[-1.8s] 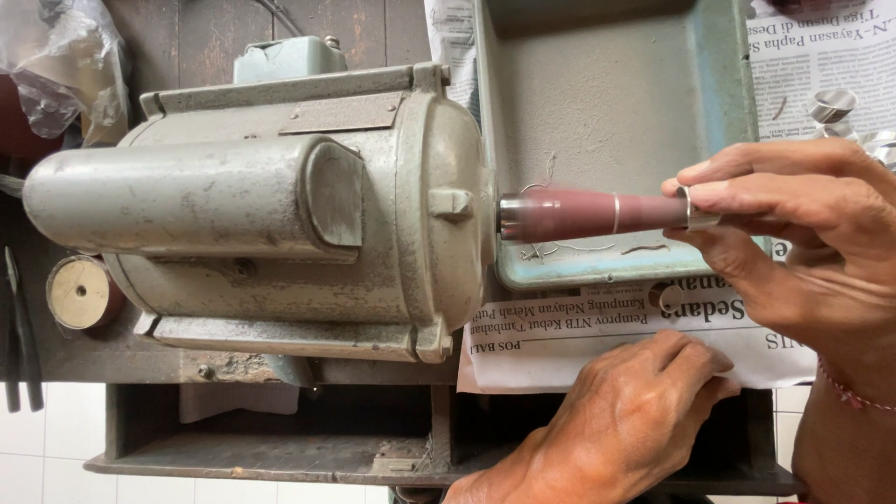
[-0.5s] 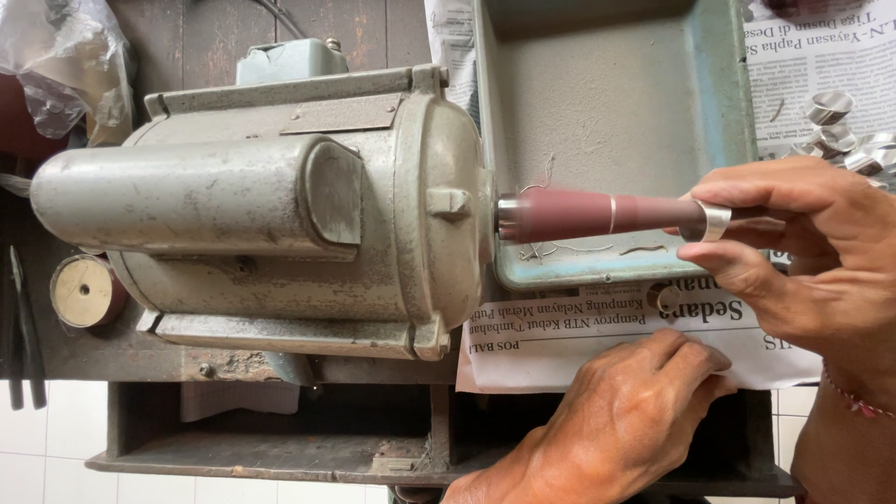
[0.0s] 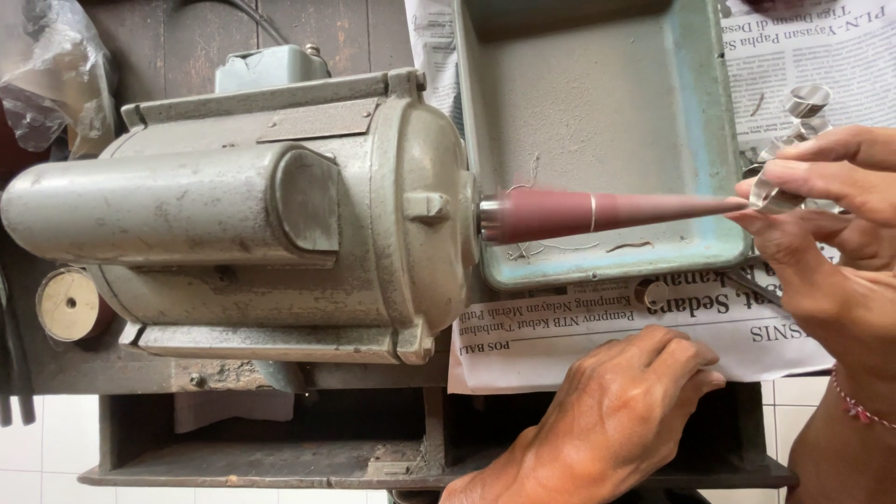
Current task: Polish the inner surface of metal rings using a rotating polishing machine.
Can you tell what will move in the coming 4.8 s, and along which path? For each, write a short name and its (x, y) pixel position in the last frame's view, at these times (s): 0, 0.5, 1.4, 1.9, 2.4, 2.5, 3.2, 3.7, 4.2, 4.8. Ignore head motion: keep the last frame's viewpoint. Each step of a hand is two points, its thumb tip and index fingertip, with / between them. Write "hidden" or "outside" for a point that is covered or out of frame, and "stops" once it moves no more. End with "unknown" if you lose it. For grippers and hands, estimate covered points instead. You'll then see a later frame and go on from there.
wide silver ring with patterned face: (771, 195) (755, 187) hidden hidden hidden hidden (673, 305) (675, 317) (683, 309) (725, 282)
left hand: (713, 374)/(702, 368) (717, 374)/(703, 369) (692, 365)/(693, 360) (686, 362)/(700, 350) (695, 362)/(694, 360) (694, 356)/(692, 354) (658, 319)/(655, 299) (656, 319)/(664, 295) (627, 329)/(657, 316) (620, 321)/(661, 309)
right hand: (737, 204)/(759, 177) (731, 196)/(736, 161) (693, 326)/(658, 273) (670, 309)/(637, 280) (664, 289)/(642, 267) (688, 276)/(655, 263) (702, 325)/(696, 296) (706, 336)/(688, 311) (712, 327)/(717, 310) (727, 296)/(741, 290)

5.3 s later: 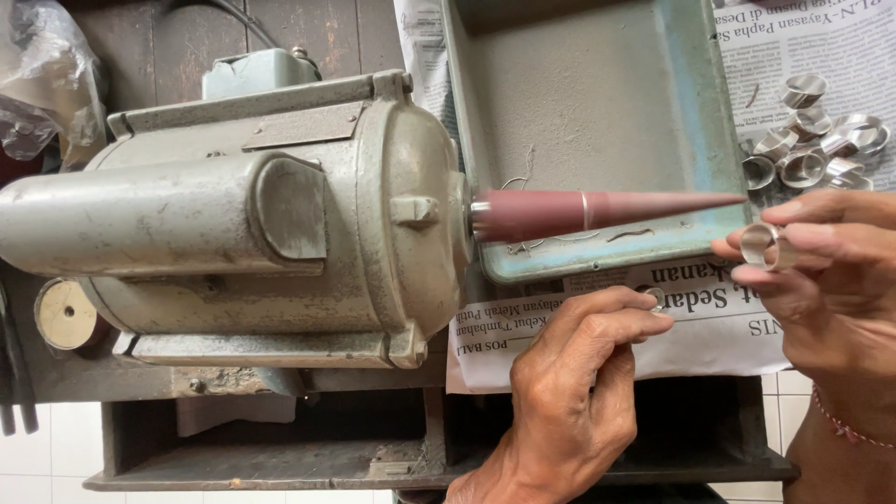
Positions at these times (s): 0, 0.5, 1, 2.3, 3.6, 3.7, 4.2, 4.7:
wide silver ring with patterned face: (764, 246) (765, 216) (709, 214) (674, 207) (741, 208) (733, 210) (692, 212) (663, 213)
left hand: (615, 333)/(661, 323) (622, 335)/(672, 330) (624, 337)/(673, 333) (614, 356)/(669, 344) (621, 357)/(673, 341) stops
right hand: (752, 269)/(792, 243) (741, 229)/(776, 194) (692, 250)/(721, 187) (652, 241)/(682, 191) (715, 219)/(755, 182) (702, 226)/(732, 186) (679, 244)/(713, 188) (652, 244)/(672, 192)

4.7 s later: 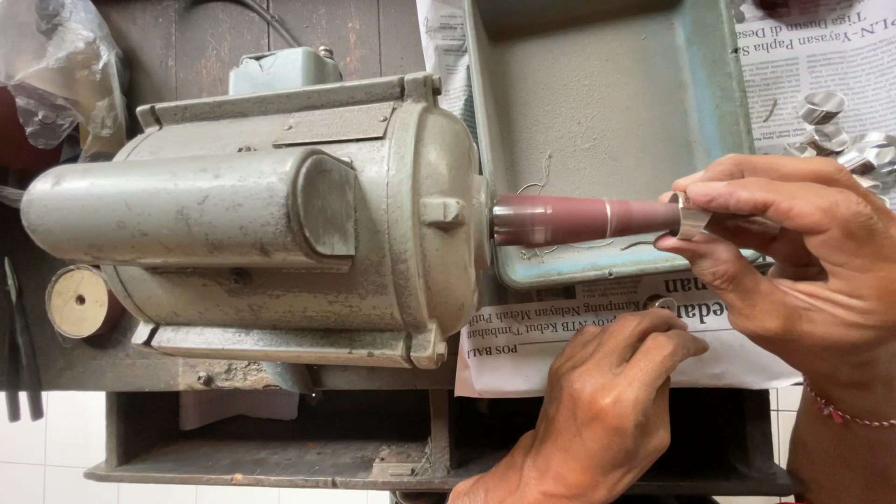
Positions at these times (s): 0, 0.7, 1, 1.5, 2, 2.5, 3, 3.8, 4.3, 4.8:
wide silver ring with patterned face: (689, 216) (683, 223) (685, 224) (685, 220) (680, 218) (694, 222) (782, 205) (734, 224) (688, 229) (693, 224)
left hand: (646, 354)/(695, 345) (641, 358)/(692, 345) (641, 359)/(689, 343) (636, 368)/(686, 347) (638, 370)/(684, 349) (635, 373)/(681, 352) (634, 377)/(681, 351) (636, 374)/(680, 354) stops
right hand: (677, 246)/(700, 195) (668, 258)/(699, 197) (666, 258)/(694, 197) (665, 253)/(689, 192) (665, 235)/(688, 201) (676, 246)/(707, 201) (756, 227)/(804, 178) (706, 250)/(753, 200) (674, 227)/(681, 211) (674, 231)/(692, 218)

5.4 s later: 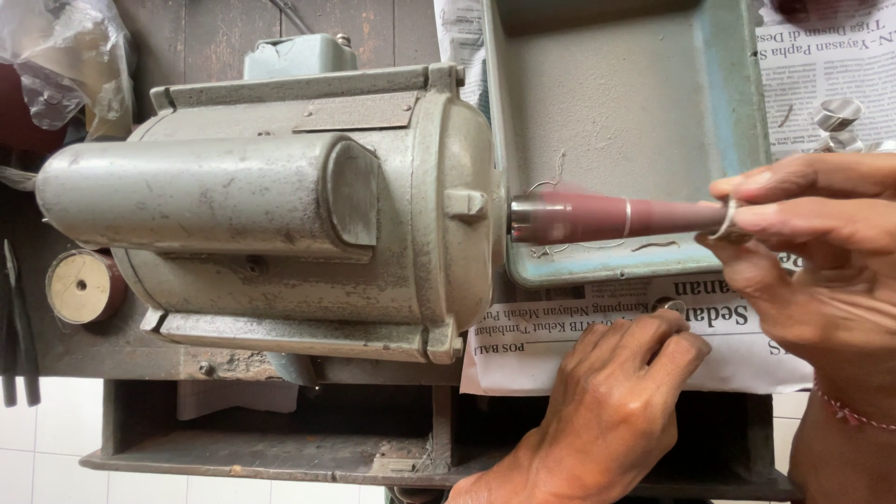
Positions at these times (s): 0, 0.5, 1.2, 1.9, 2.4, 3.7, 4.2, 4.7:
wide silver ring with patterned face: (728, 220) (819, 225) (780, 225) (707, 225) (696, 224) (705, 227) (707, 228) (703, 220)
left hand: (653, 376)/(692, 357) (663, 359)/(695, 356) (657, 365)/(698, 351) (656, 371)/(687, 359) (657, 373)/(685, 363) (660, 373)/(686, 364) (656, 373)/(685, 364) (663, 376)/(685, 368)
right hand: (706, 229)/(744, 220) (799, 226)/(838, 215) (753, 234)/(804, 205) (693, 249)/(711, 200) (677, 254)/(705, 200) (680, 239)/(719, 205) (683, 248)/(722, 209) (683, 239)/(722, 205)

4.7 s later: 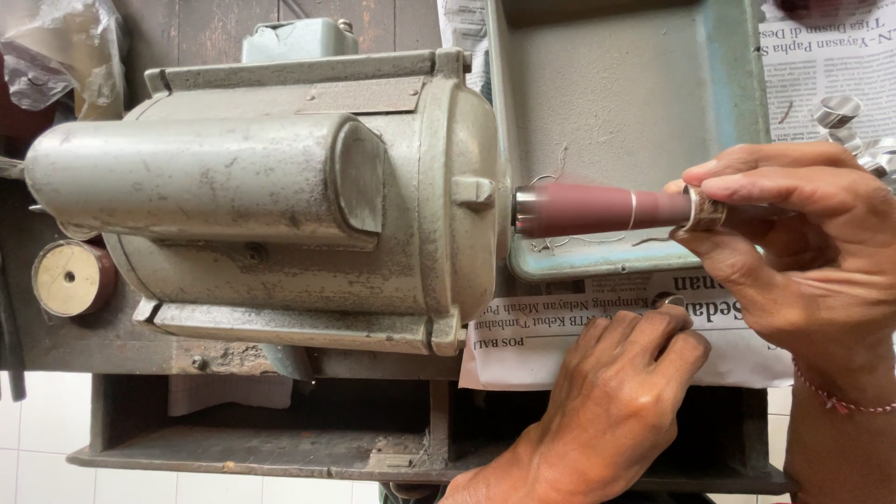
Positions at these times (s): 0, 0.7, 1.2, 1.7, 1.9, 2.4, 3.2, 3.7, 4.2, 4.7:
right hand: (682, 229)/(722, 195) (677, 233)/(726, 198) (682, 237)/(723, 208) (686, 230)/(734, 214) (688, 225)/(741, 213) (688, 224)/(745, 215) (688, 247)/(734, 205) (690, 236)/(740, 201) (686, 225)/(730, 207) (687, 222)/(739, 220)

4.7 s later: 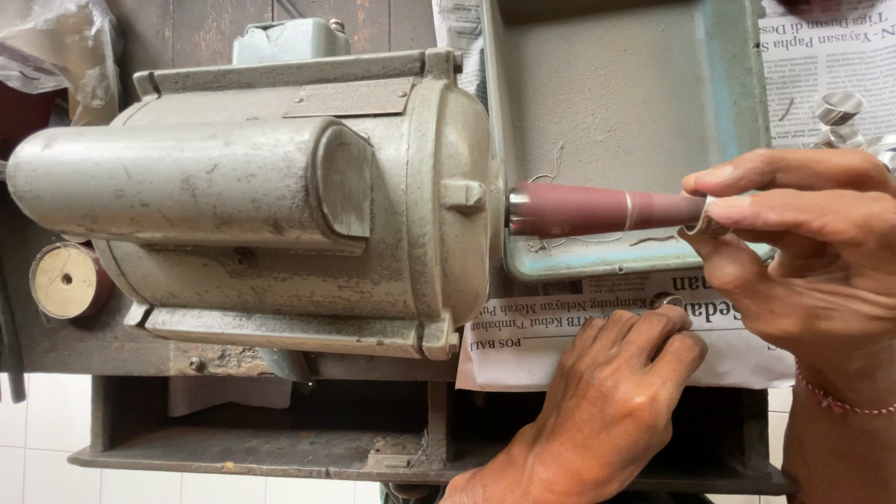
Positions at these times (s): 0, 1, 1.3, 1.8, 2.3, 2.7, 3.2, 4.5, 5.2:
wide silver ring with patterned face: (704, 218) (833, 241) (827, 255) (807, 241) (787, 250) (773, 257) (777, 250) (794, 222) (708, 228)
right hand: (686, 218)/(738, 216) (809, 249)/(855, 226) (815, 274)/(842, 254) (773, 251)/(836, 216) (762, 257)/(820, 231) (755, 254)/(779, 242) (755, 262)/(806, 226) (775, 234)/(829, 218) (708, 238)/(719, 223)

